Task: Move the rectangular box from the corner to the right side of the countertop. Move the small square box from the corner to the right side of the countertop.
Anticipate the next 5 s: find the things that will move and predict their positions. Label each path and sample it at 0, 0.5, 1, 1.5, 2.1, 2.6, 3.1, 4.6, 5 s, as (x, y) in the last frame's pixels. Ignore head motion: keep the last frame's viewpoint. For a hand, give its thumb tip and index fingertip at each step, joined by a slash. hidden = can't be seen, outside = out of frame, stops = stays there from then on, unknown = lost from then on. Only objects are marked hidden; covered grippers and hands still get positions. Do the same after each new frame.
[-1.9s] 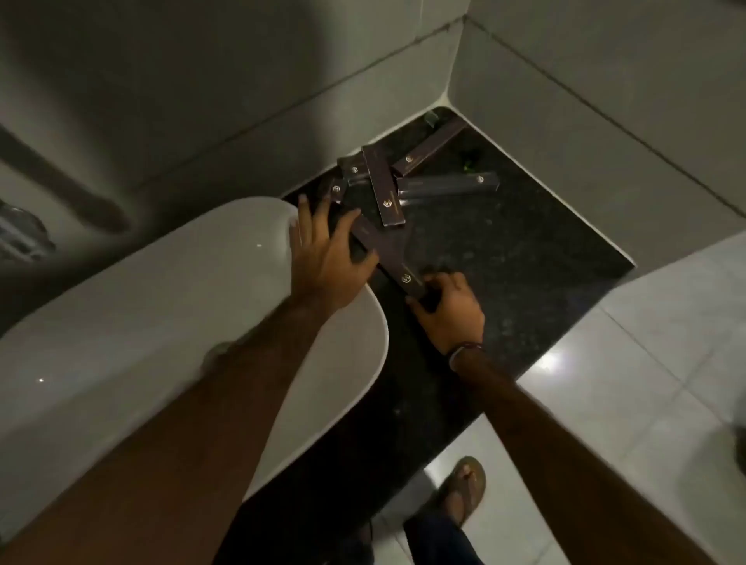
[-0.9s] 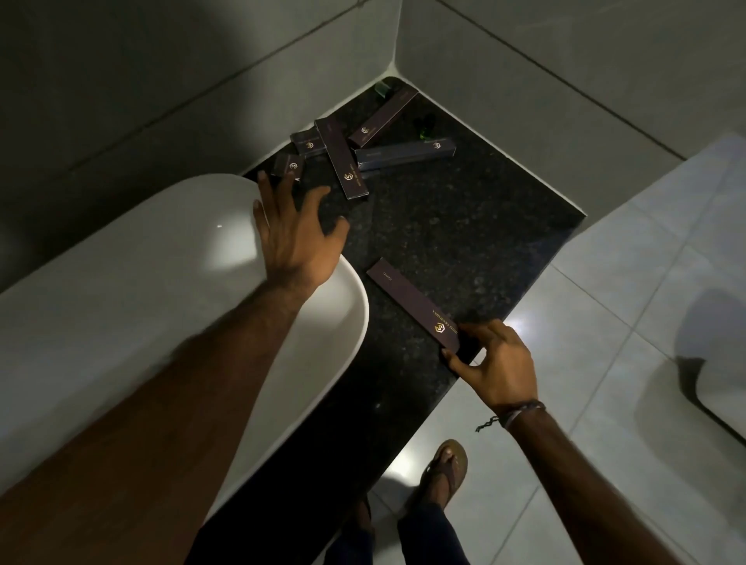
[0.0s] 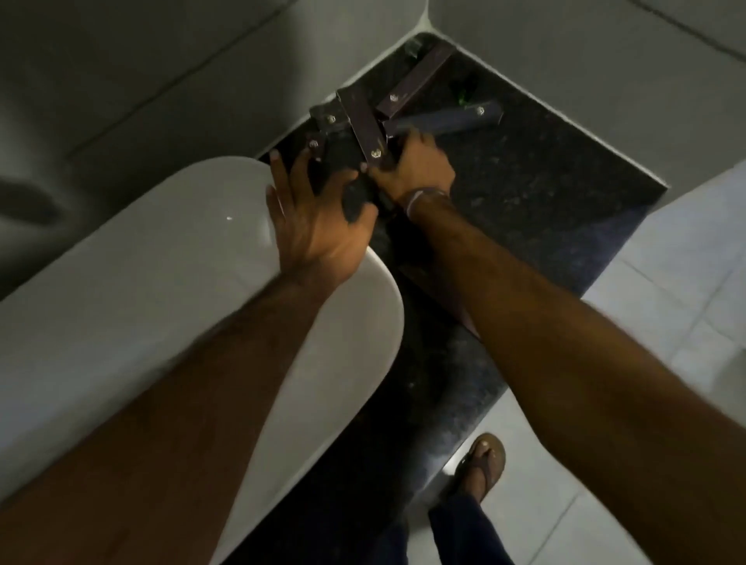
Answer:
wide flat brown rectangular box: (366, 128) (477, 240) (489, 267) stops
long blue-grey box: (445, 119) (445, 119) (445, 119) (445, 119) (433, 131) (518, 216) (517, 217) (536, 227) (536, 227)
long narrow brown box: (415, 80) (415, 80) (415, 80) (415, 80) (415, 80) (415, 80) (415, 80) (388, 99) (480, 134)
left hand: (359, 206)/(347, 180) (361, 206)/(349, 178) (360, 207)/(349, 177) (358, 209)/(355, 190) (358, 209)/(357, 191) (355, 208)/(356, 190) (355, 206)/(357, 191) (358, 206)/(353, 196) (358, 204)/(353, 196)
right hand: (364, 165)/(400, 147) (511, 287)/(525, 266) (527, 314)/(538, 292) (565, 236)/(567, 238) (455, 145)/(449, 120) (546, 250)/(539, 229) (546, 251)/(538, 228) (408, 136)/(404, 97) (515, 172)/(520, 151)

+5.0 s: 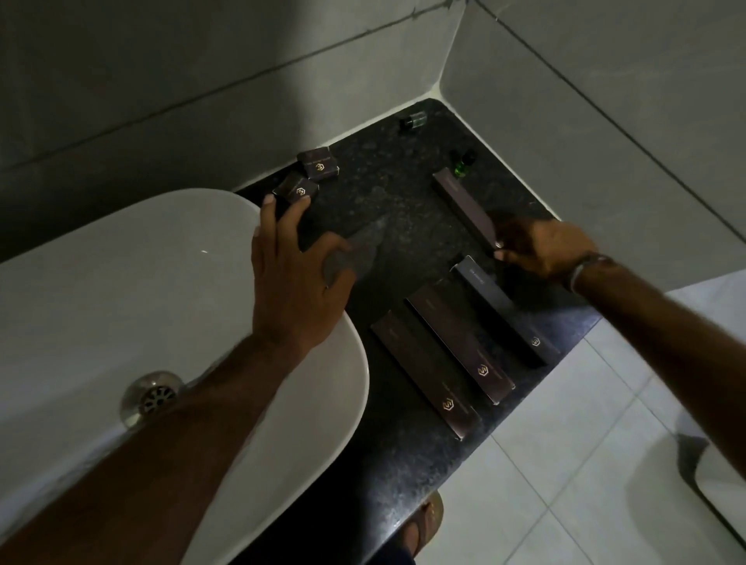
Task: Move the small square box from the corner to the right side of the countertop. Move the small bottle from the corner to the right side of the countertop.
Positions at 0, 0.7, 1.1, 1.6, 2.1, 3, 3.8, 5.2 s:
long narrow brown box: (470, 210) (524, 276) (523, 282) (528, 289) stops
small square brown box: (296, 189) (296, 189) (296, 189) (296, 189) (318, 224) (359, 292) stops
small square brown box: (318, 163) (318, 163) (318, 163) (318, 163) (318, 163) (318, 163) (315, 155) (395, 259)
right hand: (496, 251)/(504, 232) (555, 322)/(559, 308) (558, 330)/(564, 314) (483, 242)/(489, 227) (288, 193)/(283, 177) (366, 303)/(340, 273) (299, 163)/(323, 140) (407, 208)/(432, 216)

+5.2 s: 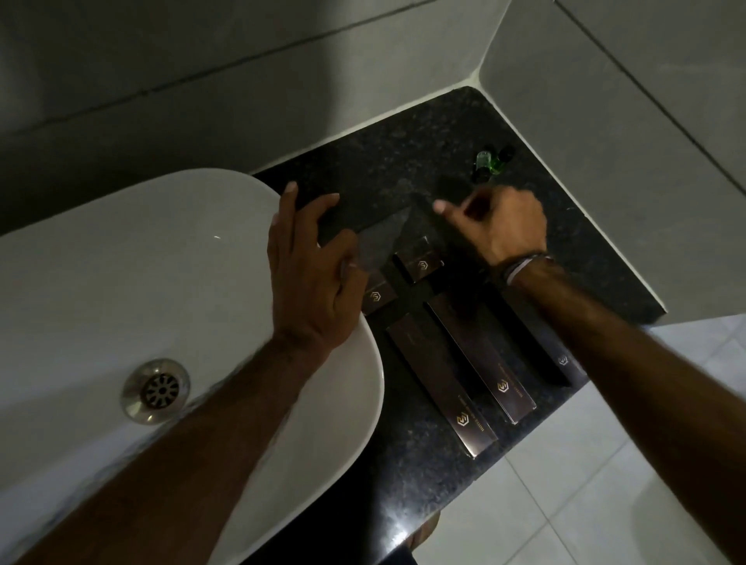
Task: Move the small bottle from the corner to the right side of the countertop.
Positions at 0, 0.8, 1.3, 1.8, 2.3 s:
small clear bottle with black cap: (483, 164) (469, 192) (473, 237) (471, 244) (471, 244)
right hand: (437, 205)/(463, 215) (474, 201)/(494, 185) (478, 242)/(479, 223) (505, 169)/(526, 172) (483, 185)/(499, 171)

